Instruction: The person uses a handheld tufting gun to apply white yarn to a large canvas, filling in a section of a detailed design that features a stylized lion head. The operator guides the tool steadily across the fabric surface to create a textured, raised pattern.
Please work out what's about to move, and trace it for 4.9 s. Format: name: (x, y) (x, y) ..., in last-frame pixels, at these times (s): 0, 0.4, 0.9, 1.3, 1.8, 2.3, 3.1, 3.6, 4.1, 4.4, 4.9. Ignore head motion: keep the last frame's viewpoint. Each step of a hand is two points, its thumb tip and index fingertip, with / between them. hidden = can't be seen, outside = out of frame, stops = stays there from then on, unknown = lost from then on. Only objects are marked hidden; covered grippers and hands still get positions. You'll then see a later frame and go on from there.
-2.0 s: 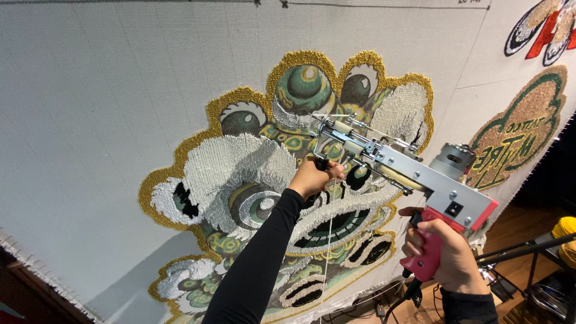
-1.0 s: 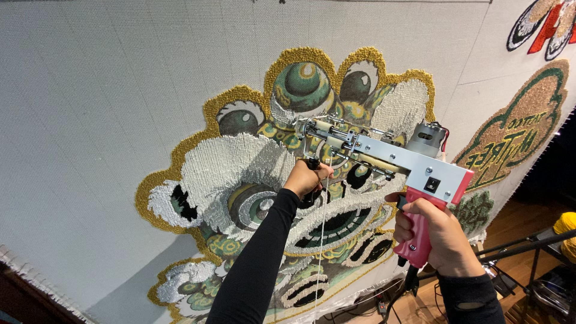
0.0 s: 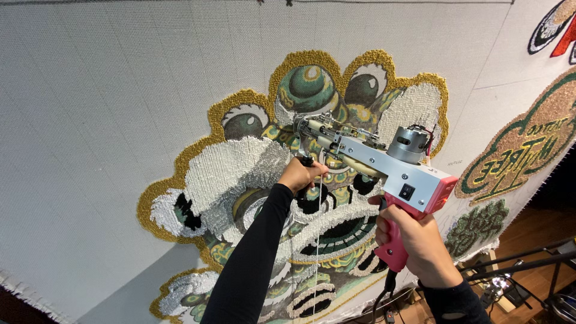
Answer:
pink and silver tufting gun: (383, 166) (376, 168) (395, 171) (397, 169) (394, 167) (382, 163) (384, 162) (408, 172) (434, 172) (425, 168) (417, 162)
strand of white yarn: (319, 225) (320, 225) (323, 228) (324, 229) (325, 227) (324, 221) (328, 220) (326, 230) (344, 237) (342, 235) (338, 232)
left hand: (326, 169)/(326, 173) (322, 164)/(321, 171) (335, 165)/(335, 164) (337, 168)/(337, 173) (335, 167)/(334, 173) (327, 156)/(327, 159) (327, 153)/(321, 168) (340, 162)/(340, 162) (354, 170)/(354, 174) (350, 168)/(353, 172) (344, 170)/(347, 173)
right hand: (384, 210)/(372, 204) (377, 209)/(365, 204) (399, 214)/(396, 216) (402, 214)/(393, 211) (397, 213)/(385, 207) (384, 206)/(374, 205) (385, 205)/(376, 203) (414, 221)/(398, 211) (445, 221)/(443, 225) (438, 215)/(428, 215) (430, 211)/(410, 204)

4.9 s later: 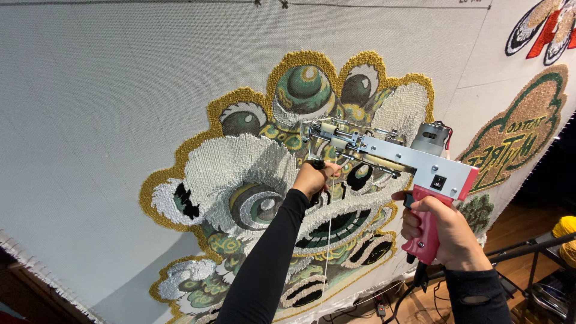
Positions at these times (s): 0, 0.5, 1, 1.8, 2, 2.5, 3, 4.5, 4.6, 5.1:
pink and silver tufting gun: (405, 158) (418, 162) (412, 159) (399, 155) (396, 153) (372, 152) (367, 156) (433, 175) (429, 171) (414, 167)
strand of white yarn: (329, 228) (332, 229) (328, 229) (326, 227) (324, 225) (318, 217) (319, 214) (332, 235) (334, 233) (325, 234)
left hand: (335, 167)/(338, 170) (343, 165)/(343, 166) (336, 170)/(338, 174) (333, 165)/(334, 170) (331, 165)/(332, 171) (321, 155)/(323, 152) (316, 151)/(317, 149) (349, 171)/(350, 176) (347, 167)/(348, 169) (338, 173)/(342, 175)
right hand: (416, 205)/(398, 199) (429, 207)/(408, 202) (424, 205)/(403, 200) (409, 200)/(394, 196) (406, 198)/(393, 196) (379, 193)/(369, 188) (372, 195)/(367, 192) (441, 224)/(419, 216) (438, 220)/(429, 222) (426, 215)/(406, 209)

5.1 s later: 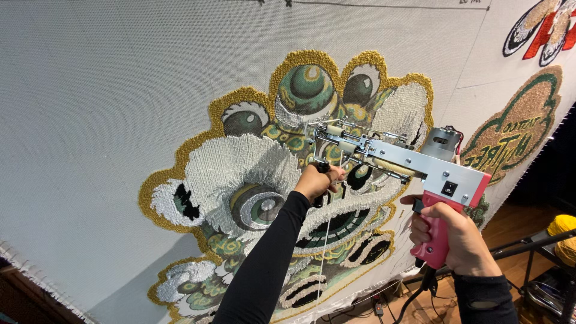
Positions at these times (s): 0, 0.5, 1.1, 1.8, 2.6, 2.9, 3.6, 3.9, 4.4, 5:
pink and silver tufting gun: (415, 164) (407, 157) (386, 150) (369, 153) (379, 158) (410, 165) (415, 168) (411, 165) (393, 156) (371, 151)
strand of white yarn: (327, 230) (325, 225) (316, 219) (319, 207) (322, 213) (317, 222) (335, 224) (330, 225) (319, 220) (315, 210)
left hand: (339, 170)/(343, 172) (336, 168)/(337, 173) (327, 162)/(326, 166) (318, 148)/(318, 143) (323, 154)/(321, 148) (337, 159)/(340, 159) (344, 165)/(346, 166) (341, 167)/(342, 170) (332, 161)/(331, 165) (320, 149)/(318, 147)
right hand: (428, 210)/(407, 205) (417, 201)/(399, 194) (395, 192)/(379, 185) (373, 191)/(368, 188) (383, 199)/(372, 193) (419, 209)/(398, 200) (424, 209)/(419, 213) (421, 209)/(416, 211) (399, 199)/(386, 192) (375, 189)/(366, 188)

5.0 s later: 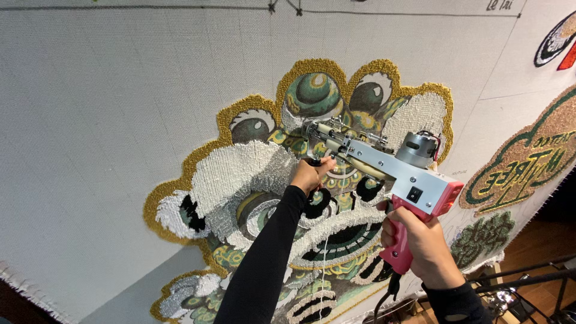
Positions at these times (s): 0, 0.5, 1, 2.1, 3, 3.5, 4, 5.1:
pink and silver tufting gun: (389, 168) (389, 171) (398, 173) (468, 248) (407, 276) (409, 280) (409, 273) (447, 267)
strand of white yarn: (327, 227) (334, 225) (324, 227) (350, 320) (377, 296) (383, 308) outside outside
left hand: (334, 162)/(332, 160) (331, 163)/(331, 162) (338, 164)/(335, 157) (367, 242)/(372, 249) (328, 271)/(324, 265) (333, 274)/(331, 277) (337, 280)/(336, 281) (357, 279)/(358, 277)
right hand: (393, 212)/(382, 209) (392, 215)/(383, 211) (400, 219)/(388, 211) (374, 317)/(359, 293) (526, 305)/(544, 315) (512, 281)/(495, 289) (499, 280)/(501, 262) (476, 293)/(467, 294)

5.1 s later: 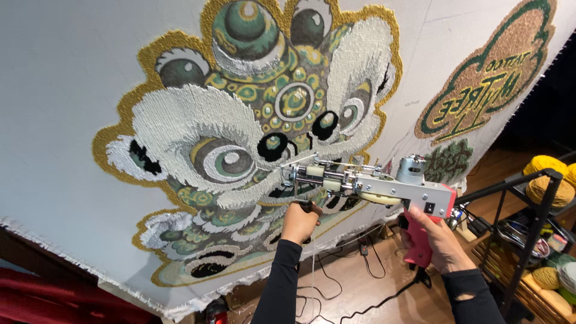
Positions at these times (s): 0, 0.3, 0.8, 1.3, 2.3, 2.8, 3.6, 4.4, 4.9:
pink and silver tufting gun: (393, 193) (395, 186) (405, 146) (388, 105) (377, 101) (345, 99) (329, 102) stops
strand of white yarn: (313, 261) (314, 247) (314, 205) (309, 182) (302, 181) (293, 175) (294, 168) (293, 165) (285, 166)
left hand: (316, 211)/(317, 210) (319, 207)/(314, 207) (326, 149)/(322, 159) (315, 114)/(313, 124) (310, 114)/(308, 120) (296, 108)/(298, 116) (283, 101)/(285, 109) stops
right hand: (414, 211)/(409, 214) (417, 206)/(414, 212) (418, 172)/(414, 180) (397, 132)/(393, 143) (382, 125)/(381, 136) (345, 126)/(345, 134) (315, 128)/(318, 136) (317, 127)/(318, 134) (317, 125)/(319, 132)

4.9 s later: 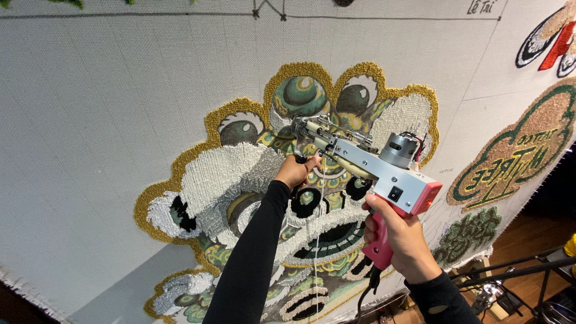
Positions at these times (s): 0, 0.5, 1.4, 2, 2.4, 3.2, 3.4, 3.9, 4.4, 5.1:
pink and silver tufting gun: (373, 167) (377, 169) (424, 190) (413, 184) (403, 180) (370, 169) (370, 170) (376, 171) (380, 174) (434, 191)
strand of white yarn: (318, 225) (318, 229) (335, 245) (329, 246) (323, 244) (315, 230) (315, 229) (331, 228) (327, 229) (334, 242)
left hand: (319, 158)/(318, 168) (321, 161)/(321, 159) (349, 179)/(349, 180) (341, 185)/(343, 188) (335, 184)/(335, 187) (321, 161)/(319, 167) (320, 159)/(311, 175) (321, 160)/(314, 175) (325, 162)/(318, 176) (350, 179)/(346, 181)
right hand: (372, 198)/(370, 203) (378, 204)/(371, 207) (432, 228)/(412, 227) (422, 222)/(402, 223) (411, 217)/(392, 218) (371, 202)/(372, 207) (372, 203)/(371, 209) (376, 203)/(375, 212) (381, 207)/(378, 212) (443, 230)/(418, 227)

